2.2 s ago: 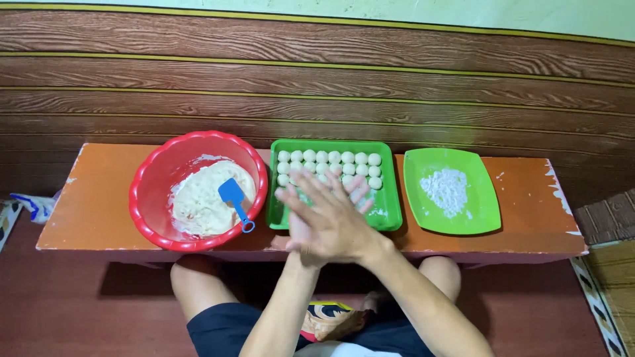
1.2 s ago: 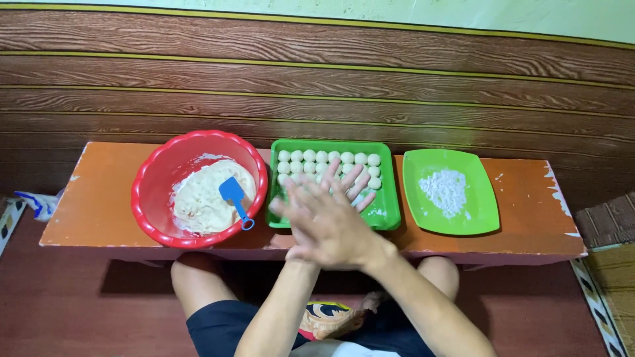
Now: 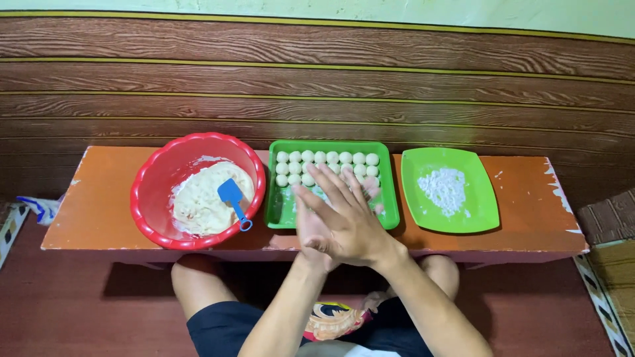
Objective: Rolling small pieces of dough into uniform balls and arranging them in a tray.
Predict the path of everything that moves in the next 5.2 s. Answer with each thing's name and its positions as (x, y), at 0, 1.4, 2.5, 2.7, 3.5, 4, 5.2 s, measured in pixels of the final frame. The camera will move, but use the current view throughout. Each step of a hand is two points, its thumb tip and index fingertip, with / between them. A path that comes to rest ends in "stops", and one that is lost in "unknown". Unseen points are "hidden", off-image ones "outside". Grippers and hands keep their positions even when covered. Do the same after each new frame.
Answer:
left hand: (300, 179)/(336, 160) (296, 187)/(338, 160) (264, 186)/(320, 158) (258, 188)/(311, 156) (273, 187)/(328, 163) (269, 187)/(324, 162) (290, 193)/(341, 168)
right hand: (296, 258)/(285, 196) (287, 269)/(274, 207) (308, 246)/(306, 213) (305, 248)/(305, 214) (314, 244)/(304, 212) (314, 241)/(306, 214) (270, 269)/(260, 210)

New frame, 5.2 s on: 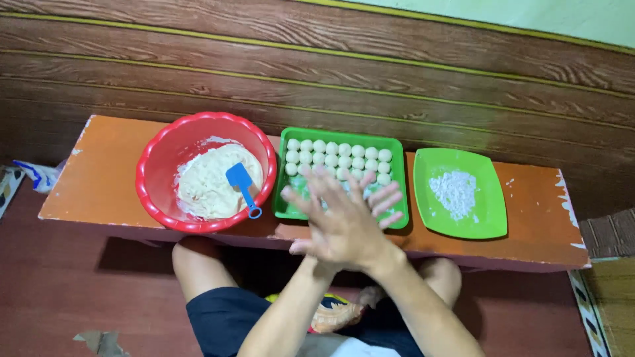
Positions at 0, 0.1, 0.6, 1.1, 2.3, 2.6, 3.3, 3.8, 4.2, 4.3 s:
round white dough ball: hidden hidden hidden hidden (329, 226) (329, 235) (295, 183) (273, 175) (274, 178) (270, 180)
left hand: (307, 184)/(361, 163) (311, 190)/(363, 169) (324, 190)/(375, 165) (317, 175)/(368, 153) (282, 172)/(345, 151) (294, 176)/(356, 163) (163, 163)/(215, 138) (144, 173)/(163, 154) (138, 176)/(159, 158) (136, 175)/(156, 157)
right hand: (285, 262)/(279, 201) (288, 260)/(286, 195) (289, 259)/(289, 187) (285, 260)/(287, 190) (321, 246)/(317, 205) (330, 245)/(320, 228) (301, 195)/(301, 173) (289, 187)/(285, 166) (295, 188)/(290, 171) (296, 187)/(290, 171)

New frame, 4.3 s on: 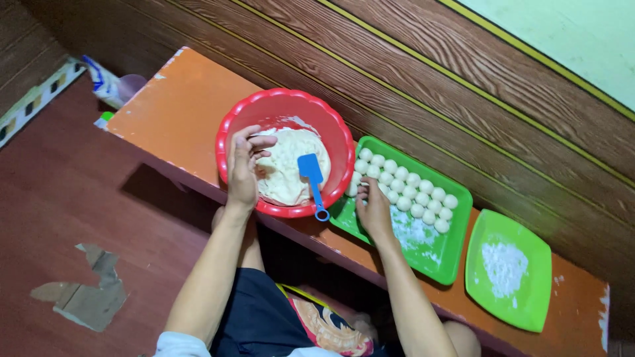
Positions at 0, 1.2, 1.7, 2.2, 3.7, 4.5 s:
small white dough piece: hidden hidden hidden (276, 158) (273, 137) (429, 233)
blue plastic spatula: (313, 181) (296, 175) (292, 179) (288, 173) (307, 186) (307, 193)
left hand: (235, 138)/(254, 125) (276, 173)/(277, 166) (275, 174)/(278, 168) (275, 163)/(281, 155) (266, 143)/(274, 128) (417, 252)/(416, 195)
right hand: (358, 202)/(359, 184) (306, 198)/(304, 179) (291, 198)/(299, 176) (279, 192)/(293, 171) (314, 197)/(321, 181) (427, 232)/(421, 214)

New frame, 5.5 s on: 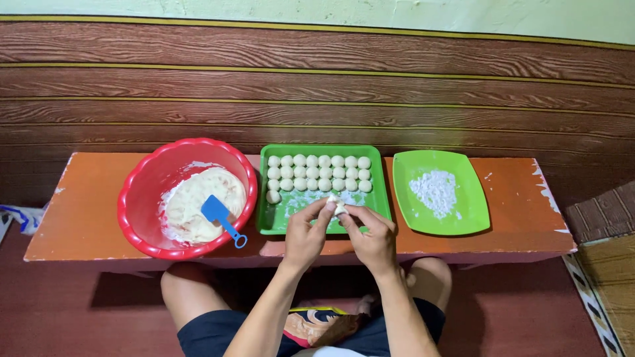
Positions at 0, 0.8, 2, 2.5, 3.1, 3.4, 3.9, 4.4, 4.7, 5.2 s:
small white dough piece: (336, 205) (337, 208) (349, 215) (343, 215) (343, 215) (346, 216) (349, 210) (348, 213) (347, 205) (335, 212)
left hand: (331, 205)/(336, 198) (342, 216)/(339, 196) (337, 222)/(349, 205) (344, 217)/(349, 201) (332, 225)/(335, 186) (343, 215)/(356, 215) (334, 223)/(347, 204) (342, 227)/(329, 191) (339, 218)/(346, 203) (337, 218)/(331, 201)
right hand: (339, 217)/(341, 207) (351, 210)/(347, 200) (344, 221)/(345, 210) (350, 215)/(341, 195) (337, 217)/(336, 193) (348, 214)/(341, 189) (346, 212)/(339, 186) (348, 212)/(358, 180) (348, 215)/(352, 181) (349, 210)/(337, 202)

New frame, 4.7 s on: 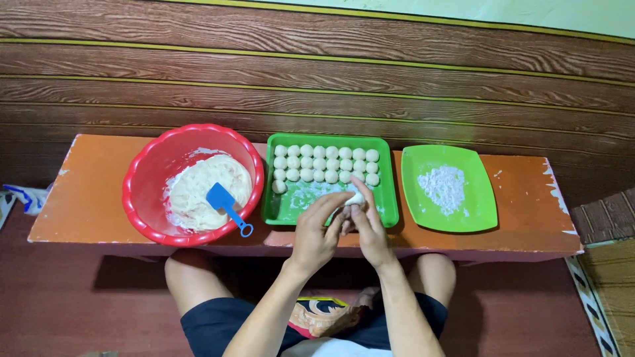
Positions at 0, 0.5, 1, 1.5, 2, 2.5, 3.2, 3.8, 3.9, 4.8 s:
small white dough piece: (355, 197) (344, 204) (343, 215) (334, 208) (340, 203) (213, 190) hidden hidden hidden (195, 200)
blue plastic spatula: (228, 206) (228, 206) (228, 206) (228, 206) (228, 206) (228, 206) (196, 205) (198, 209) (201, 209) (200, 214)
left hand: (347, 210)/(355, 196) (346, 211)/(339, 193) (353, 226)/(354, 194) (339, 215)/(334, 192) (339, 210)/(334, 193) (220, 187)/(221, 176) (198, 214)/(194, 208) (191, 204)/(197, 204) (191, 202)/(199, 203) (195, 203)/(199, 199)
right hand: (356, 208)/(361, 173) (357, 203)/(346, 194) (357, 201)/(342, 222) (334, 215)/(340, 200) (353, 210)/(349, 197) (278, 218)/(277, 205) (224, 221)/(222, 211) (217, 231)/(218, 221) (222, 226)/(223, 217) (217, 229)/(217, 218)

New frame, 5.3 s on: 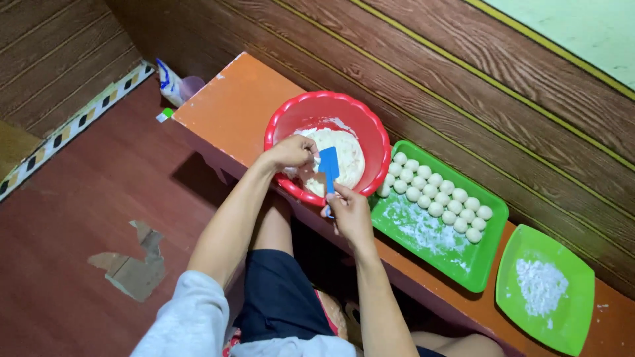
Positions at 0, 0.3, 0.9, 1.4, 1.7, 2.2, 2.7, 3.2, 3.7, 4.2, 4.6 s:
small white dough piece: (314, 159) hidden hidden hidden (319, 163) (302, 145) (338, 163) (479, 234) (480, 248) (491, 248) hidden
blue plastic spatula: (329, 176) (323, 186) (320, 179) (326, 181) (333, 177) (350, 181) (349, 192) (358, 193) stops
left hand: (312, 167)/(316, 166) (312, 165)/(315, 164) (313, 162)/(314, 161) (315, 158)/(318, 156) (317, 163)/(324, 159) (312, 137)/(316, 133) (355, 134)/(347, 150) (471, 234)/(479, 231) (463, 258)/(487, 261) (466, 251)/(490, 229) (445, 244)/(470, 222)
right hand: (328, 201)/(330, 188) (314, 212)/(321, 196) (303, 204)/(317, 189) (309, 197)/(322, 184) (326, 194)/(332, 182) (350, 200)/(353, 187) (362, 201)/(363, 201) (468, 243)/(489, 232) (484, 256)/(491, 244) (491, 247)/(495, 242) (456, 256)/(450, 246)

